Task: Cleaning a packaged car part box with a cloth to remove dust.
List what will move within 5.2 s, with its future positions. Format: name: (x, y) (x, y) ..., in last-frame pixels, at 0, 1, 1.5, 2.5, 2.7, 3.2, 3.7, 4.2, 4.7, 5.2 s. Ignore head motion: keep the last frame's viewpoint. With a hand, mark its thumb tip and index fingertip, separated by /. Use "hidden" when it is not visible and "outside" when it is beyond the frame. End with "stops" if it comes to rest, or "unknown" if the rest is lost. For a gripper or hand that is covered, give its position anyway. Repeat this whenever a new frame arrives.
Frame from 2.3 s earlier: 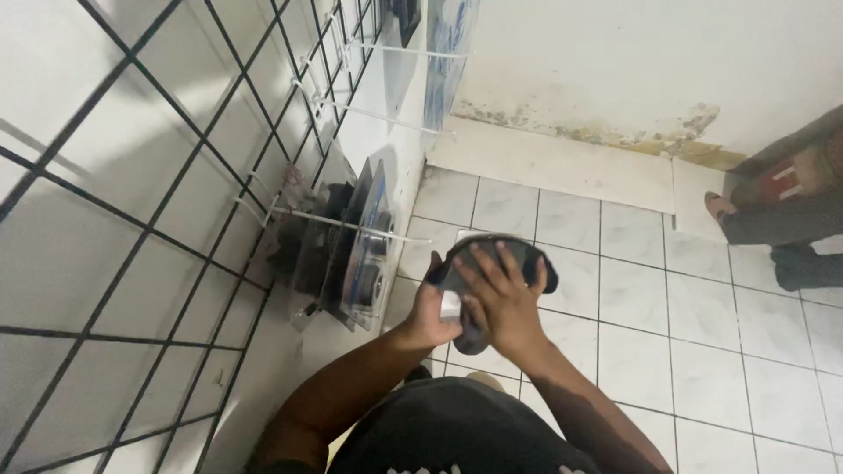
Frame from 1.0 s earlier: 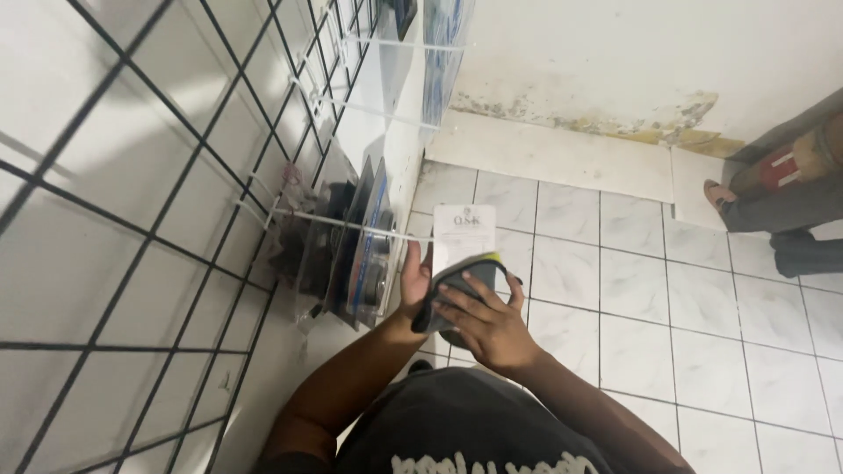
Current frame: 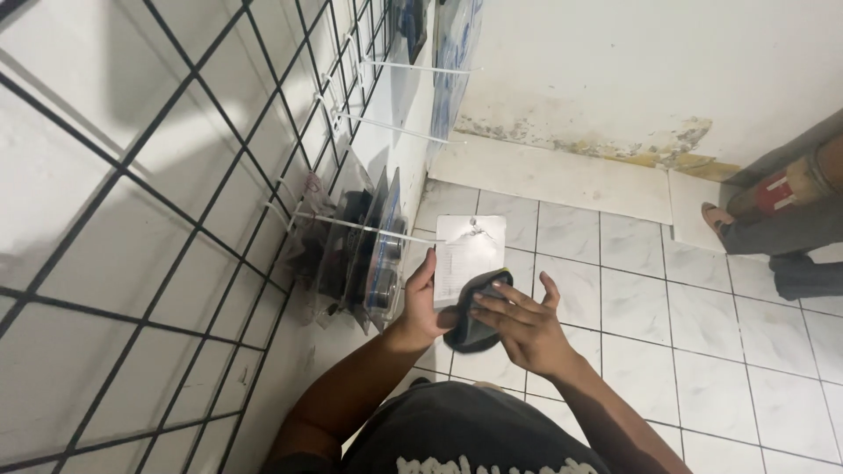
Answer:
carded car part package: (469, 261) (476, 259) (486, 268) (495, 266) (495, 266) (470, 264) (487, 260) (471, 303) (473, 290) (481, 293)
grey and yellow cloth: (477, 312) (460, 296) (465, 314) (463, 309) (461, 310) (459, 331) (478, 298) (486, 324) (501, 322) (509, 318)
left hand: (431, 254)/(461, 246) (415, 260)/(472, 265) (433, 260)/(474, 263) (460, 297)/(500, 280) (461, 293)/(501, 276) (440, 262)/(470, 254) (426, 265)/(483, 262) (447, 300)/(493, 287) (460, 286)/(474, 257) (470, 292)/(484, 258)
right hand: (493, 322)/(473, 315) (452, 324)/(439, 292) (463, 335)/(454, 300) (464, 325)/(453, 294) (464, 326)/(450, 299) (462, 344)/(442, 334) (462, 310)/(454, 275) (462, 284)/(472, 244) (496, 267)/(495, 248) (514, 258)/(507, 249)

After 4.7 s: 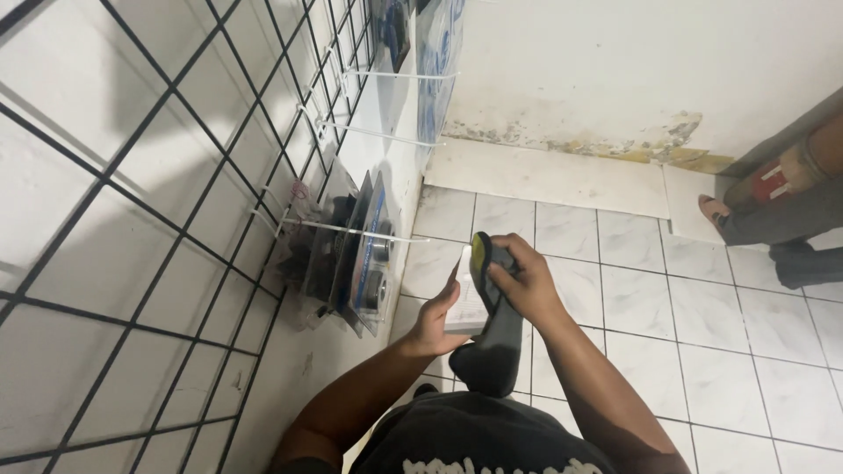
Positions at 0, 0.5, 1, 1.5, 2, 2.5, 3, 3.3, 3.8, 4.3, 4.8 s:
carded car part package: (468, 292) (475, 295) (464, 287) (477, 296) (498, 283) (493, 288) (482, 275) (491, 285) (481, 263) stops
grey and yellow cloth: (495, 323) (503, 318) (496, 316) (511, 318) (526, 301) (517, 324) (505, 329) (509, 328) (508, 330) (509, 314) (504, 321)
left hand: (454, 289)/(468, 260) (464, 294)/(477, 260) (446, 282)/(467, 255) (459, 293)/(476, 265) (486, 293)/(485, 254) (496, 305)/(490, 263) (482, 290)/(467, 252) (496, 300)/(483, 258) (475, 279)/(473, 252) (473, 287)/(459, 264) (472, 295)/(458, 273)
right hand: (487, 268)/(485, 250) (504, 259)/(497, 250) (502, 280)/(501, 242) (507, 271)/(522, 250) (547, 255)/(543, 261) (517, 274)/(529, 263) (496, 297)/(513, 281) (513, 278)/(521, 276) (505, 291)/(515, 287) (508, 284)/(525, 268) (495, 294)/(518, 272)

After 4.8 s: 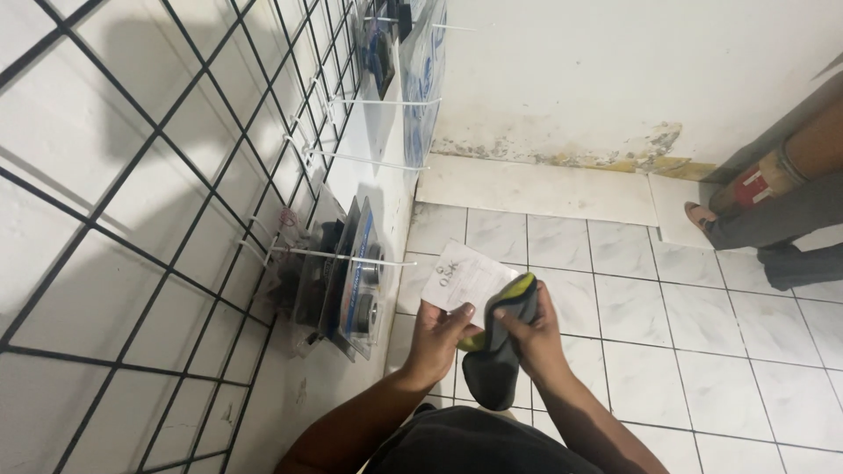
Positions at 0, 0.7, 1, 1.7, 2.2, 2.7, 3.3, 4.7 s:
carded car part package: (470, 283) (470, 284) (468, 282) (479, 289) (486, 292) (479, 287) (471, 282) (491, 296)
grey and yellow cloth: (499, 338) (498, 338) (495, 343) (502, 341) (503, 351) (488, 350) (494, 338) (521, 324)
left hand: (466, 312)/(452, 291) (471, 316)/(454, 288) (468, 313)/(448, 282) (478, 320)/(463, 291) (477, 325)/(466, 295) (478, 312)/(452, 259) (467, 302)/(434, 246) (477, 315)/(449, 252)
right hand: (488, 311)/(511, 289) (522, 293)/(521, 296) (501, 304)/(508, 297) (533, 288)/(536, 292) (514, 306)/(529, 295) (485, 323)/(495, 312) (483, 333)/(493, 311) (535, 289)/(543, 287)

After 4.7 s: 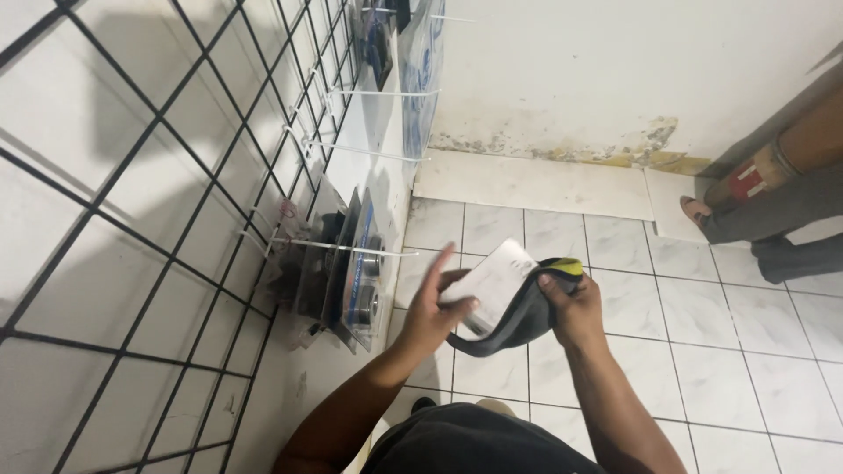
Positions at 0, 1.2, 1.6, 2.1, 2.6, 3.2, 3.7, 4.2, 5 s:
carded car part package: (490, 286) (477, 274) (478, 280) (478, 279) (485, 272) (472, 270) (472, 267) (490, 283) (496, 301)
grey and yellow cloth: (520, 313) (491, 332) (504, 330) (496, 323) (500, 315) (493, 333) (488, 326) (515, 317) (531, 305)
left hand: (477, 305)/(448, 243) (462, 289)/(442, 249) (466, 295)/(449, 255) (470, 294)/(448, 249) (471, 291)/(440, 244) (460, 291)/(443, 254) (474, 300)/(444, 250) (476, 307)/(467, 251) (478, 317)/(489, 264)
right hand: (534, 278)/(542, 276) (502, 299)/(505, 299) (508, 301)/(510, 293) (518, 287)/(515, 287) (515, 277)/(517, 277) (495, 303)/(506, 289) (490, 300)/(493, 293) (512, 289)/(521, 272) (528, 296)/(529, 277)

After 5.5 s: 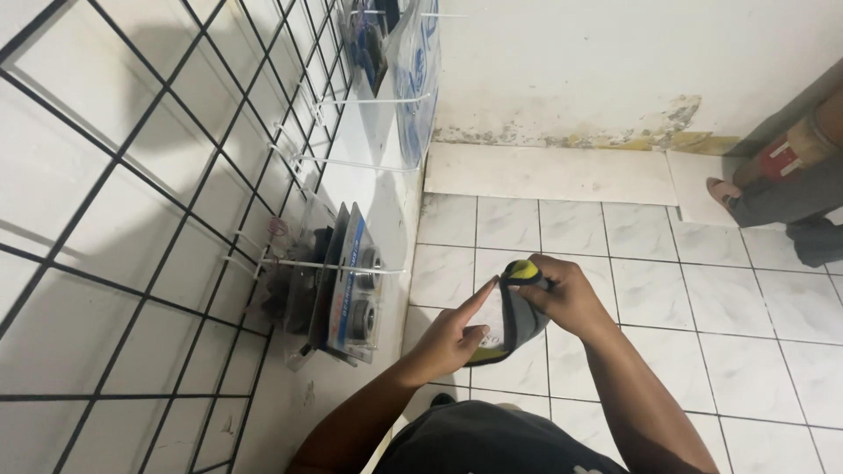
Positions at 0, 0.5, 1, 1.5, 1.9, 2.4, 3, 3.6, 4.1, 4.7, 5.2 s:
carded car part package: (493, 316) (490, 316) (491, 306) (490, 292) (475, 276) (477, 263) (469, 289) (492, 268) (475, 297) (462, 267) (479, 254)
grey and yellow cloth: (520, 313) (520, 323) (521, 312) (528, 306) (525, 300) (486, 304) (490, 277) (477, 309) (501, 295) (490, 282) (489, 291)
left hand: (483, 331)/(494, 279) (482, 333)/(495, 280) (479, 323)/(487, 275) (480, 322)/(478, 270) (470, 316)/(476, 281) (463, 322)/(469, 322) (469, 330)/(473, 294) (485, 332)/(486, 321) (479, 338)/(473, 278) (465, 329)/(475, 304) (472, 328)/(471, 284)
right hand: (513, 293)/(518, 287) (510, 299)/(515, 288) (523, 292)/(524, 275) (527, 267)/(540, 254) (553, 270)/(549, 271) (476, 324)/(467, 289) (478, 307)/(470, 270) (468, 342)/(447, 313) (494, 289)/(496, 245) (483, 325)/(469, 292) (469, 333)/(461, 293)

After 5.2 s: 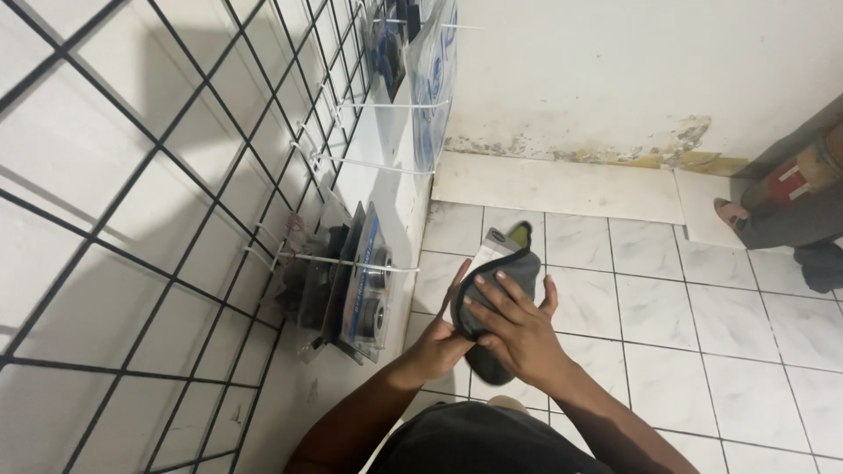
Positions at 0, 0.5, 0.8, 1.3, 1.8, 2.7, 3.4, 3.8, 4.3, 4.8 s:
carded car part package: (487, 263) (484, 291) (455, 273) (476, 288) (473, 286) (463, 292) (457, 351) stops
grey and yellow cloth: (497, 300) (500, 296) (490, 306) (500, 279) (513, 336) (471, 320) (482, 307) stops
left hand: (479, 337)/(479, 293) (479, 342)/(467, 278) (459, 329)/(476, 285) (468, 319)/(470, 268) (442, 280)/(443, 262) (438, 283)/(460, 251) (449, 296)/(473, 260) (442, 302)/(471, 269) (433, 302)/(466, 272) (433, 302)/(469, 278)
right hand: (476, 341)/(469, 302) (479, 324)/(481, 277) (485, 327)/(479, 285) (494, 289)/(511, 240) (505, 306)/(516, 316) (463, 368)/(449, 339) (457, 348)/(450, 307) (457, 354)/(454, 312) (458, 352)/(451, 313) (460, 351)/(455, 307)

